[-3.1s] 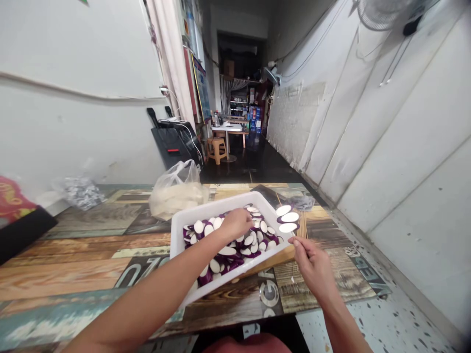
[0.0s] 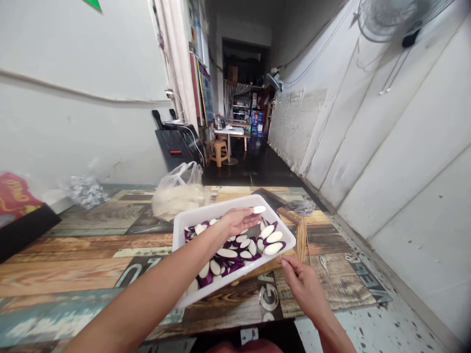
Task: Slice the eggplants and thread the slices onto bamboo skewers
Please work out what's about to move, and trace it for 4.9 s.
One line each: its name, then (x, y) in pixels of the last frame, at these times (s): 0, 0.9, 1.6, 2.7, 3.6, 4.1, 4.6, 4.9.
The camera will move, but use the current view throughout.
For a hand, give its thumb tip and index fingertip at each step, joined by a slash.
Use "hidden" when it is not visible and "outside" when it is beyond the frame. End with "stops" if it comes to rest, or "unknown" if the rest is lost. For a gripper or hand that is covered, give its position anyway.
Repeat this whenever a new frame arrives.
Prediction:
bamboo skewer with eggplant slices: (273, 238) (274, 237) (276, 234) (276, 217) (275, 226) (276, 222) (275, 226) (274, 230)
eggplant slice: (267, 231) (268, 230) (270, 226) (272, 208) (270, 216) (271, 214) (272, 216) (268, 223)
eggplant slice: (258, 210) (260, 210) (266, 210) (272, 198) (268, 200) (268, 198) (268, 200) (265, 204)
left hand: (254, 211)/(256, 209) (256, 211)/(257, 210) (262, 214)/(261, 213) (281, 227)/(280, 226) (270, 209)/(270, 211) (285, 229)/(281, 230) (280, 216)/(279, 223) (263, 203)/(263, 204)
right hand: (283, 262)/(275, 261) (283, 262)/(275, 262) (283, 257)/(276, 256) (283, 244)/(275, 248) (281, 247)/(271, 247) (281, 240)/(272, 240) (283, 246)/(274, 246) (281, 252)/(273, 254)

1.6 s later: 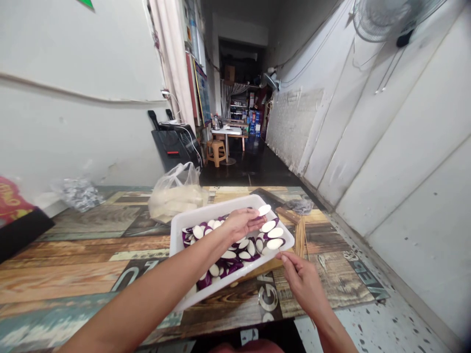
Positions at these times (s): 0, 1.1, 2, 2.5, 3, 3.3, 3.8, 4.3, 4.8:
bamboo skewer with eggplant slices: (274, 234) (274, 217) (273, 226) (274, 221) (273, 225) (272, 230) (274, 223) (273, 223) (274, 219)
eggplant slice: (268, 226) (270, 207) (268, 216) (269, 214) (270, 216) (266, 223) (269, 215) stops
eggplant slice: (263, 210) (269, 197) (265, 200) (266, 198) (266, 200) (263, 204) (266, 204) stops
left hand: (260, 214)/(259, 213) (279, 227)/(278, 226) (268, 209)/(268, 211) (283, 228)/(279, 230) (277, 216)/(277, 223) (261, 203)/(260, 204) (270, 209)/(273, 213) (274, 215)/(274, 217) (281, 222)/(280, 226)
right hand: (282, 257)/(274, 256) (281, 244)/(273, 247) (279, 247)/(270, 247) (279, 240)/(270, 240) (281, 246)/(272, 246) (279, 252)/(271, 254) (282, 242)/(273, 243) stops

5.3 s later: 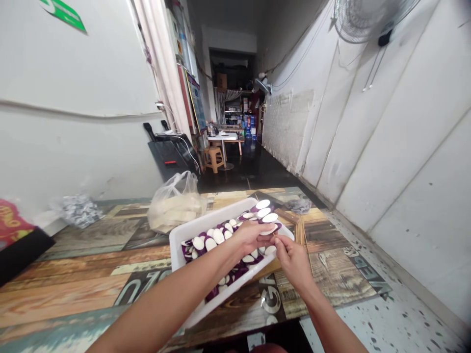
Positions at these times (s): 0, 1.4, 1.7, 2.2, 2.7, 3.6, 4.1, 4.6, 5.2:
bamboo skewer: hidden hidden hidden hidden hidden (287, 225) (267, 240) (267, 237) (268, 236)
left hand: (277, 226)/(273, 226) (203, 224)/(206, 224) (219, 255)/(228, 233) (266, 248)/(264, 236) (263, 231)/(260, 238) (257, 229)/(258, 225) (257, 213)/(257, 214) stops
right hand: (276, 241)/(269, 243) (287, 216)/(283, 216) (295, 218)/(292, 221) (303, 245)/(307, 247) (306, 246)/(308, 255) (298, 252)/(294, 244) (279, 269)/(273, 253) (278, 265)/(272, 251) (279, 263)/(273, 251)

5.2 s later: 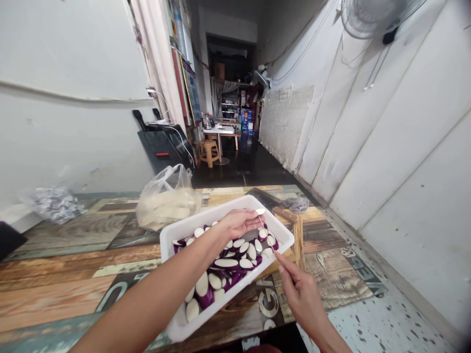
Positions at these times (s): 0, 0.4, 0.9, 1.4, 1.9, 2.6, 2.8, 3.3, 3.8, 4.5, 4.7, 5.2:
bamboo skewer: (268, 237) (274, 231) (282, 224) (272, 239) (270, 240) (269, 240) (269, 240) (271, 237) stops
eggplant slice: (260, 212) (265, 215) (286, 232) (279, 248) (276, 250) (275, 251) (276, 250) (278, 247) stops
left hand: (258, 214)/(259, 212) (266, 220)/(267, 218) (265, 230)/(264, 226) (258, 211)/(255, 209) (257, 211)/(257, 211) (257, 214)/(257, 212) (258, 214)/(255, 210) stops

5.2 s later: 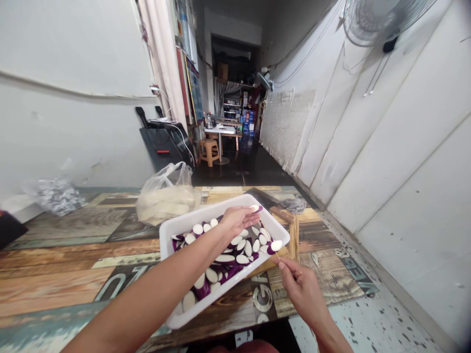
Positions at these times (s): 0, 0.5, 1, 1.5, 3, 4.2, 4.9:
bamboo skewer: (269, 235) (269, 235) (268, 230) (265, 214) (285, 225) (272, 236) (269, 238)
eggplant slice: (276, 246) (276, 246) (274, 239) (270, 218) (292, 232) (280, 241) (276, 244)
eggplant slice: (255, 208) (257, 210) (258, 209) (261, 209) (282, 220) (269, 231) (265, 234)
left hand: (257, 209)/(251, 207) (260, 210)/(254, 208) (261, 210)/(255, 209) (266, 211)/(262, 211) (252, 220)/(258, 214) (253, 212)/(254, 204) (255, 208)/(256, 206)
right hand: (280, 264)/(271, 260) (279, 263)/(271, 260) (277, 256)/(268, 254) (273, 232)/(265, 236) (295, 249)/(289, 249) (284, 259)/(277, 260) (282, 261)/(274, 263)

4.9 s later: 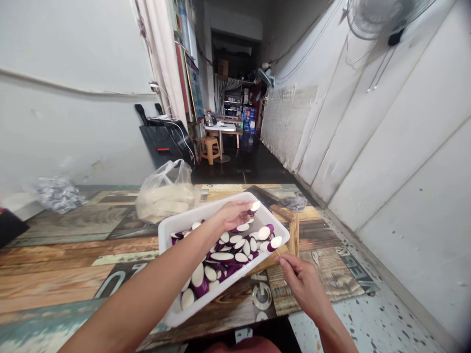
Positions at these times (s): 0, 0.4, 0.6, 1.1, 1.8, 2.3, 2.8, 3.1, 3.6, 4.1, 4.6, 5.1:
bamboo skewer: (269, 236) (269, 236) (269, 236) (269, 236) (270, 236) (271, 236) (270, 233) (268, 227) (271, 225) (274, 229) (270, 233) (269, 234)
eggplant slice: (275, 242) (276, 242) (276, 242) (275, 242) (277, 243) (278, 242) (276, 239) (275, 231) (278, 231) (281, 235) (276, 238) (275, 240)
eggplant slice: (264, 232) (264, 233) (264, 232) (264, 232) (266, 233) (267, 232) (265, 228) (264, 222) (268, 220) (270, 225) (265, 229) (264, 231)
eggplant slice: (255, 206) (255, 204) (256, 205) (257, 204) (258, 205) (261, 206) (262, 209) (265, 210) (268, 208) (271, 212) (265, 216) (264, 218)
left hand: (255, 206)/(255, 204) (252, 204)/(252, 203) (253, 204)/(252, 204) (254, 205)/(255, 203) (255, 205)/(255, 205) (257, 208)/(257, 208) (263, 212)/(261, 212) (265, 212)/(263, 212) (249, 232)/(246, 232) unknown
right hand: (281, 260)/(273, 262) (282, 260)/(274, 261) (281, 260)/(272, 261) (280, 260)/(273, 260) (282, 260)/(274, 259) (282, 260)/(274, 260) (281, 255)/(272, 254) (279, 246)/(271, 247) (283, 248)/(275, 246) (285, 251)/(276, 249) (281, 255)/(273, 255) (280, 258)/(271, 258)

